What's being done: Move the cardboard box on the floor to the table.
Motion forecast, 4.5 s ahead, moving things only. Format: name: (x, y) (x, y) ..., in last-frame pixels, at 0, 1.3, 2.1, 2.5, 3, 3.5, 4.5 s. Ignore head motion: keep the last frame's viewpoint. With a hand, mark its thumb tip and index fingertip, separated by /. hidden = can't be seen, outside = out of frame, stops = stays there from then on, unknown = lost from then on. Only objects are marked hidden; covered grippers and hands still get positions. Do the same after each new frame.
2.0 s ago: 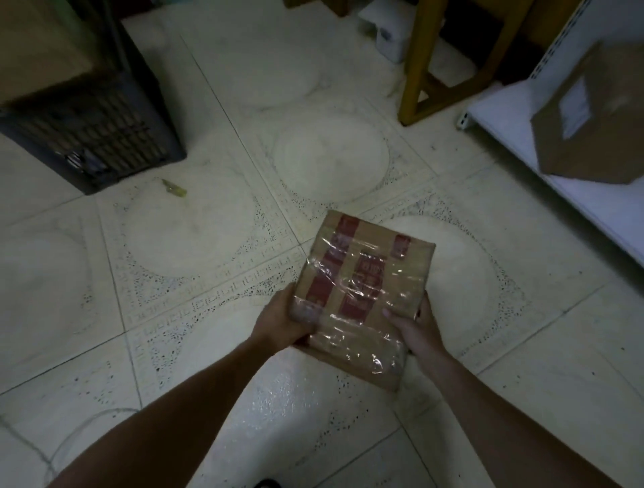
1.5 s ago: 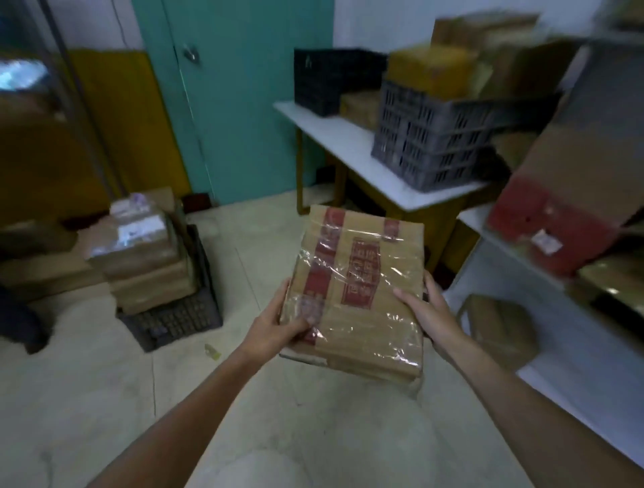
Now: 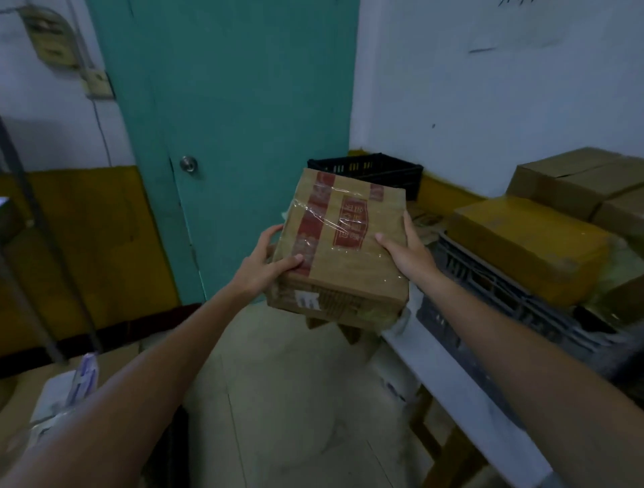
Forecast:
cardboard box with red stripes: (342, 247) (317, 152) (392, 147) (432, 183) (444, 199) (460, 210) (446, 250)
flat cardboard box with grill drawing: (425, 223) (425, 223) (425, 223) (425, 223) (425, 223) (407, 219) (393, 209)
left hand: (308, 253)/(289, 223) (294, 152)/(290, 140) (363, 147)/(370, 134) (402, 180)/(410, 167) (416, 197)/(424, 187) (390, 233)/(405, 226) (376, 226)/(390, 219)
right hand: (377, 228)/(408, 209) (336, 140)/(357, 134) (409, 140)/(441, 133) (453, 177)/(482, 173) (458, 191)/(489, 191) (474, 197)/(501, 194) (454, 241)/(476, 244)

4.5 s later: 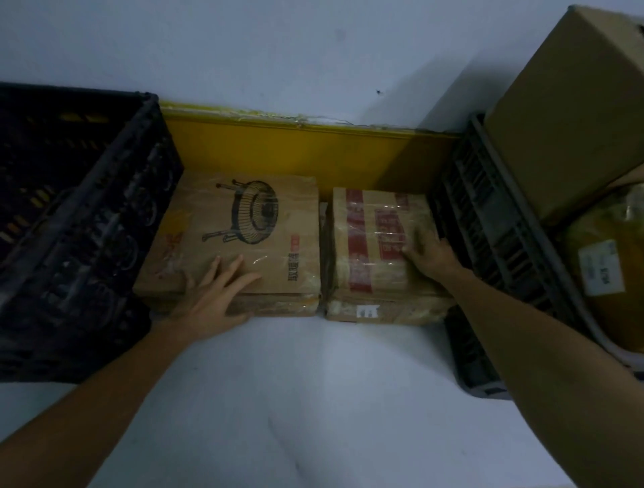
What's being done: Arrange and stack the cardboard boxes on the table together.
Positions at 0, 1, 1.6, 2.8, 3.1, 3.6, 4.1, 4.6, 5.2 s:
flat cardboard box with grill drawing: (236, 241) (269, 253) stops
plain brown box with small white label: (574, 111) (574, 111) (585, 107) (212, 97) (215, 129) (194, 181) (203, 176) stops
yellow taped box: (609, 272) (609, 272) (609, 272) (609, 272) (609, 272) (609, 272) (609, 272) (609, 272) outside
left hand: (255, 310)/(259, 268) (451, 123)/(449, 78) outside (136, 70)/(108, 24) (139, 136)/(119, 95) (111, 185)/(106, 152) (168, 146)/(172, 78) outside outside
right hand: (403, 242)/(420, 224) (506, 65)/outside outside (244, 12)/outside (221, 77)/(250, 53) (191, 147)/(222, 130) (258, 139)/(288, 104) outside outside

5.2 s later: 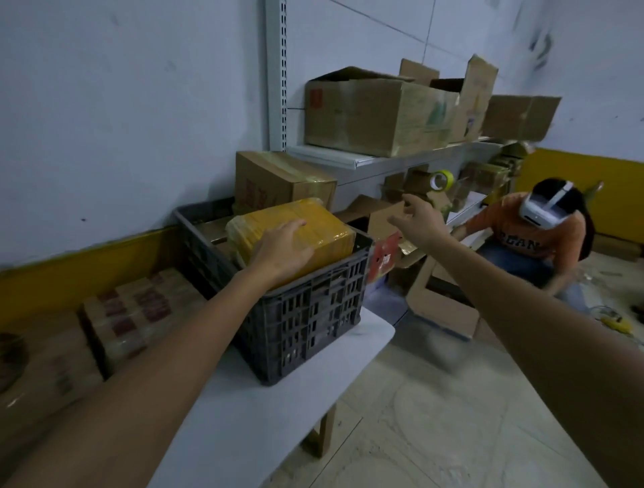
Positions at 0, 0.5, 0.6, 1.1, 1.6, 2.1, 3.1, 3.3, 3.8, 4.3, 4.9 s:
yellow taped box: (294, 236) (293, 248) (293, 247) (280, 253) (256, 250) (209, 224) (1, 302) (35, 292) (64, 293) (40, 318) (32, 303)
left hand: (316, 245)/(305, 219) (290, 225)/(282, 203) (287, 218)/(278, 196) (258, 218)/(241, 202) (273, 229)/(238, 229) (250, 209)/(204, 193) (9, 355)/outside (12, 338)/outside outside outside (42, 289)/(8, 263)
right hand: (391, 214)/(403, 194) (362, 200)/(372, 183) (358, 188)/(367, 168) (318, 190)/(321, 187) (312, 202)/(307, 188) (294, 171)/(284, 154) (50, 229)/(56, 193) (62, 228)/(71, 196) (77, 235)/(92, 214) (46, 261)/(65, 239) (109, 228)/(116, 198)

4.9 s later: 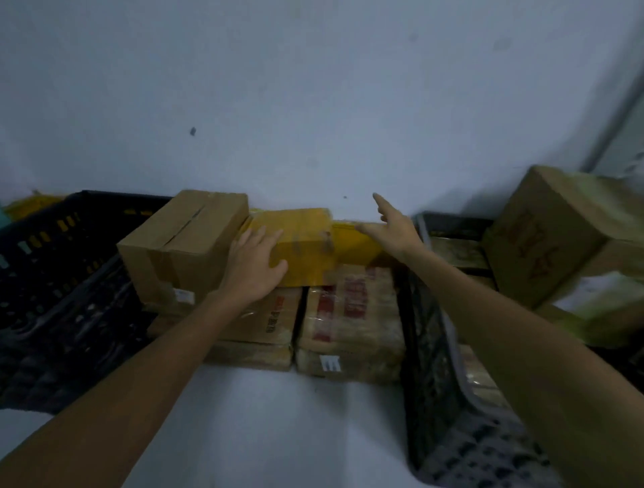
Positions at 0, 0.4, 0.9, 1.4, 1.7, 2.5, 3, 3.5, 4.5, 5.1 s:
brown box with wide pale tape: (569, 247) (569, 247) (572, 261) (566, 259) (572, 201) (385, 236) (385, 264) (377, 260) stops
small box wrapped in shiny tape: (458, 254) (458, 254) (458, 254) (458, 254) (458, 254) (458, 254) (458, 254) (458, 254) (472, 255) (517, 205)
left hand: (287, 256)/(280, 223) (498, 262)/(490, 217) outside/(628, 211) (632, 257)/(626, 231) (628, 202)/(625, 168) (379, 228)/(376, 204) (374, 269)/(373, 241) (393, 238)/(379, 204) (469, 269)/(442, 253) (512, 228)/(481, 190)
right hand: (354, 221)/(375, 191) (579, 198)/(611, 152) outside outside outside (433, 186)/(445, 169) (417, 236)/(419, 225) (467, 232)/(482, 214) (483, 254)/(489, 251) (528, 207)/(538, 199)

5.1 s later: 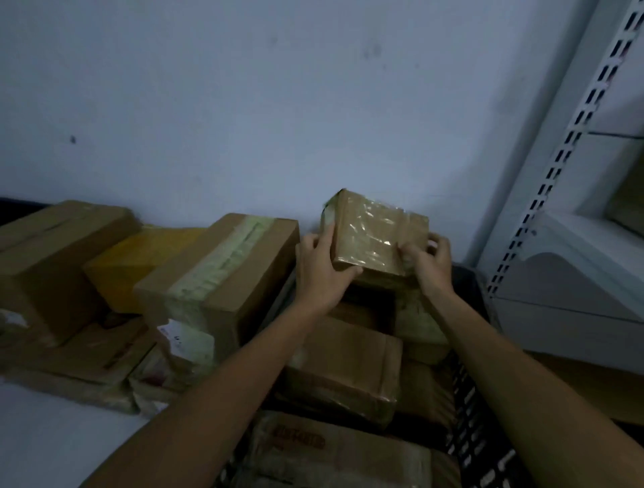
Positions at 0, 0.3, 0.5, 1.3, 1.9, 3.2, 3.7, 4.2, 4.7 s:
small box wrapped in shiny tape: (377, 238) (326, 147) (131, 141) outside outside (93, 190) stops
left hand: (362, 267)/(332, 218) (279, 199)/(228, 127) (45, 205)/outside outside outside outside/(15, 205) (23, 270)/(57, 235) outside (410, 440)/(428, 379)
right hand: (399, 242)/(420, 232) (336, 154)/(389, 109) (126, 133)/(199, 57) outside outside (45, 180)/(86, 153) (60, 207)/(114, 161) unknown

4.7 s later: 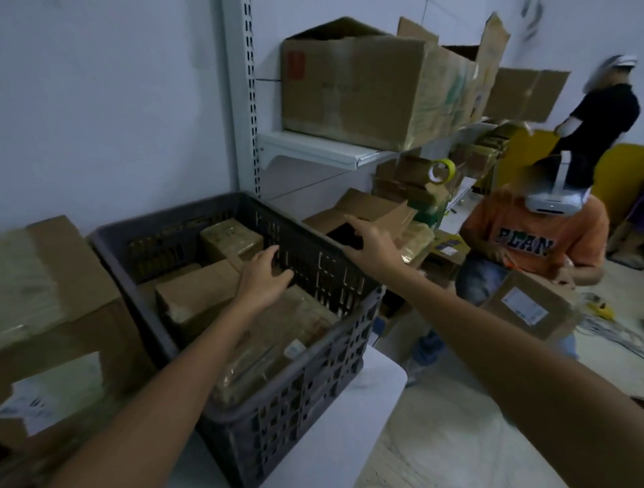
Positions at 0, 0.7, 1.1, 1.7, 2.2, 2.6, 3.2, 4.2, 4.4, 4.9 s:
small plain brown box: (199, 297) (219, 291) (222, 265) (75, 161) hidden hidden hidden hidden hidden hidden
left hand: (292, 267)/(278, 241) (215, 290)/(163, 279) (220, 278)/(169, 263) (75, 212)/outside unknown
right hand: (345, 246)/(347, 213) (218, 272)/(228, 250) (217, 248)/(219, 230) (80, 107)/(59, 88) unknown

